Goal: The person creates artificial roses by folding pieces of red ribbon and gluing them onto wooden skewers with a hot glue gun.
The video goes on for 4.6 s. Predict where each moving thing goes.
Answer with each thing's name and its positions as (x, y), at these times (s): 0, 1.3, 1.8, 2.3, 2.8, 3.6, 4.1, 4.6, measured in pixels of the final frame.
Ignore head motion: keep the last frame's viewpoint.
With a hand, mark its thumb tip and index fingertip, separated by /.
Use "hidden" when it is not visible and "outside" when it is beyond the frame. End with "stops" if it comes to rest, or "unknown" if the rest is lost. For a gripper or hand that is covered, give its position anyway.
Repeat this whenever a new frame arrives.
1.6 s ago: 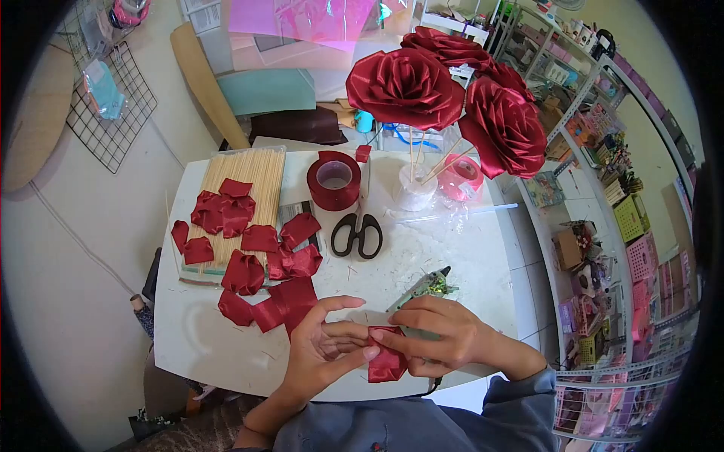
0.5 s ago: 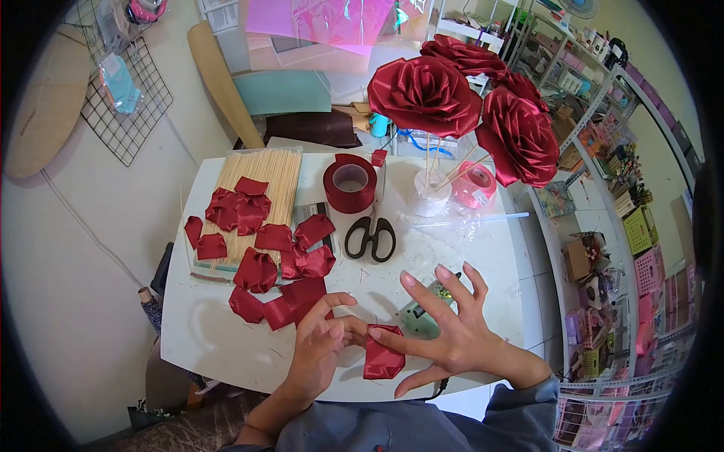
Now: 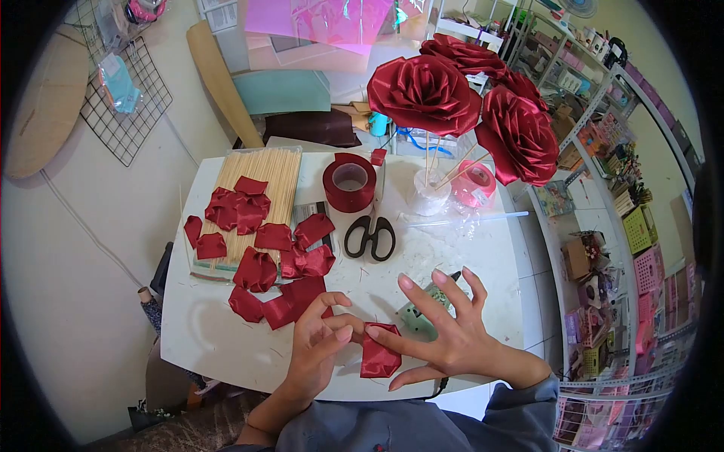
folded red ribbon petal: (380, 351) (314, 255) stops
red satin ribbon piece: (304, 297) (304, 297) (314, 309) (378, 326) (382, 323) (371, 307) (355, 298) (351, 298)
mint green hot glue gun: (422, 313) (465, 316) (484, 320) (459, 332) (443, 332) (450, 338) (431, 347) (431, 338)
left hand: (347, 331)/(343, 300) (312, 306)/(291, 286) (291, 290)/(281, 282) (368, 325)/(362, 308) (375, 333)/(376, 300) (363, 326)/(355, 290) (353, 315)/(337, 285) (354, 317)/(334, 285)
right hand: (387, 386)/(378, 331) (450, 350)/(467, 322) (465, 348)/(451, 334) (444, 354)/(437, 334) (426, 352)/(428, 334) (431, 358)/(430, 339) (414, 370)/(422, 342) (416, 356)/(424, 349)

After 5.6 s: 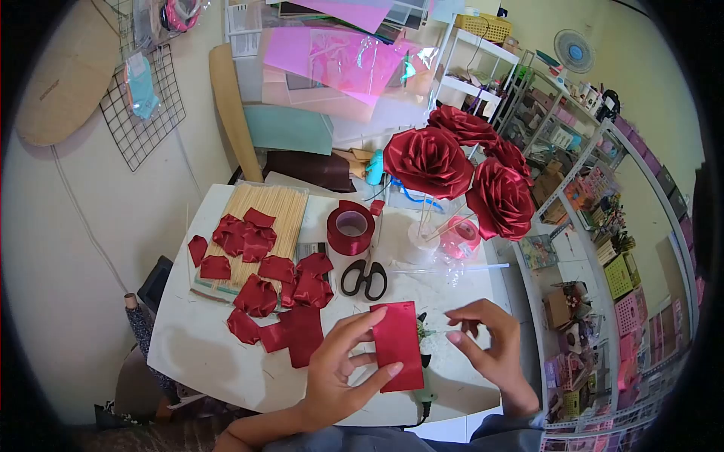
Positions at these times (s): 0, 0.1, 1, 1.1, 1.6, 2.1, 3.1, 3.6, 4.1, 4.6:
red satin ribbon piece: (397, 346) (398, 344) (393, 349) (392, 350) (392, 353) (391, 352) (391, 355) (400, 361) stops
right hand: (446, 338)/(451, 315) (431, 331)/(432, 309) (413, 344)/(411, 328) (413, 349)/(409, 331) (415, 351)/(403, 337) (410, 350)/(401, 339) (411, 350)/(401, 337) (408, 348)/(419, 293) (404, 348)/(415, 304) (409, 344)/(417, 302)

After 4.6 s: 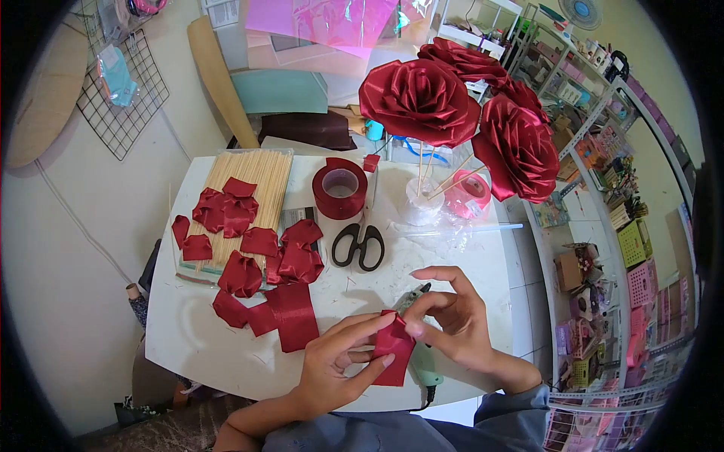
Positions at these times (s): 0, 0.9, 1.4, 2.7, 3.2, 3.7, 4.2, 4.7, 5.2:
red satin ribbon piece: (394, 349) (393, 350) (390, 350) (385, 331) (385, 339) (394, 334) (381, 342) (371, 355) (363, 356)
left hand: (387, 361)/(391, 316) (389, 360)/(396, 316) (388, 360)/(392, 315) (375, 349)/(369, 310) (385, 349)/(349, 292) (388, 350)/(385, 325) (371, 339)/(368, 334) (370, 339)/(373, 318) (360, 341)/(355, 303)
right hand: (406, 329)/(415, 278) (398, 335)/(397, 333) (397, 333)/(397, 331) (394, 344)/(391, 295) (405, 346)/(399, 283) (403, 340)/(401, 286) (404, 329)/(396, 310) (402, 327)/(389, 318) (409, 345)/(389, 346)

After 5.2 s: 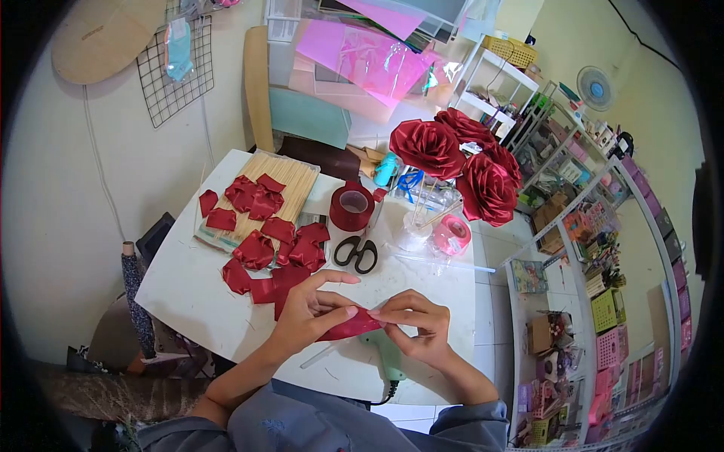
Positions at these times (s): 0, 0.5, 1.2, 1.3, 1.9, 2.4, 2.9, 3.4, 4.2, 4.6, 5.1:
red satin ribbon piece: (351, 324) (345, 329) (343, 328) (343, 327) (359, 323) (363, 322) (365, 320) (365, 321) (365, 323) (364, 312) (351, 296)
left hand: (352, 310)/(354, 280) (352, 311)/(354, 281) (354, 310)/(351, 278) (353, 310)/(350, 278) (361, 314)/(355, 277) (366, 322)/(359, 277) (365, 318)/(355, 268) (367, 320)/(360, 271) (363, 315)/(358, 280) (360, 309)/(355, 276) (339, 289)/(340, 262)
right hand: (388, 325)/(374, 315) (385, 328)/(371, 315) (383, 337)/(369, 314) (383, 337)/(369, 314) (380, 320)/(394, 262) (382, 312)/(403, 259) (385, 307)/(405, 255) (382, 308)/(400, 260) (380, 311)/(386, 270) (388, 302)/(394, 266) (373, 360)/(403, 333)

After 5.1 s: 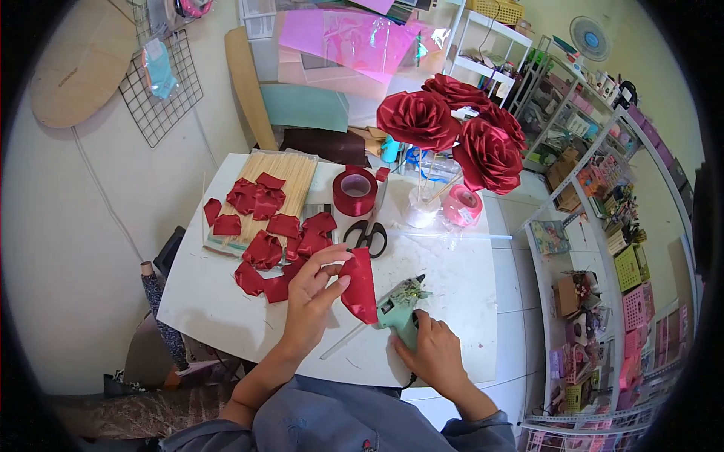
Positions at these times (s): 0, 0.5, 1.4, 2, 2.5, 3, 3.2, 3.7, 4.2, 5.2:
red satin ribbon piece: (359, 286) (355, 287) (364, 294) (356, 286) (356, 284) (354, 285) (351, 284) (372, 301) (380, 310) (380, 319)
mint green hot glue gun: (399, 313) (441, 328) (411, 323) (424, 333) (407, 338) (434, 316) (409, 310) (406, 327) stops
left hand: (345, 280)/(342, 253) (356, 286)/(352, 259) (359, 294)/(366, 270) (354, 287)/(353, 259) (353, 284)/(350, 256) (348, 283)/(338, 249) (347, 283)/(329, 242) (369, 302)/(363, 263) (379, 303)/(381, 279) (370, 301)/(379, 292)
right hand: (393, 345)/(421, 314) (413, 347)/(411, 335) (387, 339)/(389, 335) (399, 347)/(402, 339) (386, 355)/(390, 345) (414, 332)/(426, 324) (404, 333)/(421, 313) (416, 313)/(418, 282) (400, 286)/(393, 280) (391, 301)/(393, 292)

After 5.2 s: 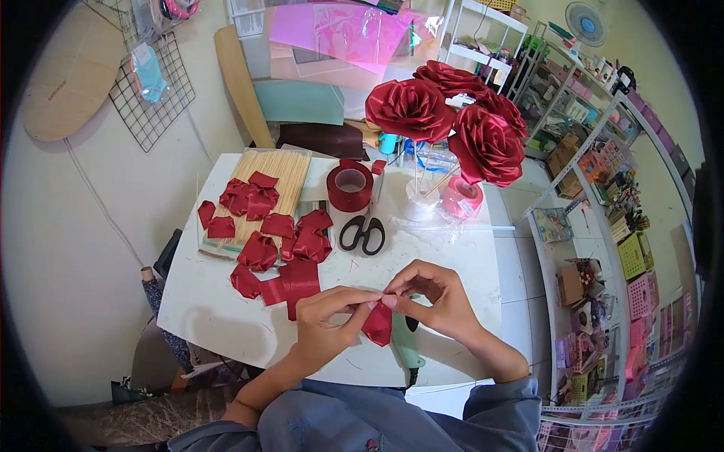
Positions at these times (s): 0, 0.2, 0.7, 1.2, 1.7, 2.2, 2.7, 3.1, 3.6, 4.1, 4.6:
red satin ribbon piece: (378, 321) (381, 320) (380, 322) (378, 319) (371, 313) (393, 302) (389, 300) (391, 305) (385, 318) stops
left hand: (367, 302)/(376, 293) (375, 308)/(376, 290) (372, 310)/(357, 279) (366, 304)/(343, 280) (360, 301)/(334, 273) (371, 317)/(347, 269) (383, 324)/(366, 274) (384, 330)/(371, 283) (378, 316)/(377, 313) (374, 315)/(376, 305) (375, 323)/(375, 303)
right hand: (389, 302)/(391, 292) (387, 300)/(391, 286) (388, 303)/(400, 277) (388, 301)/(416, 281) (382, 311)/(392, 271) (388, 314)/(398, 266) (400, 294)/(393, 275) (401, 295)/(393, 278) (398, 303)/(386, 288) (400, 312)/(380, 300) (396, 321)/(379, 300)

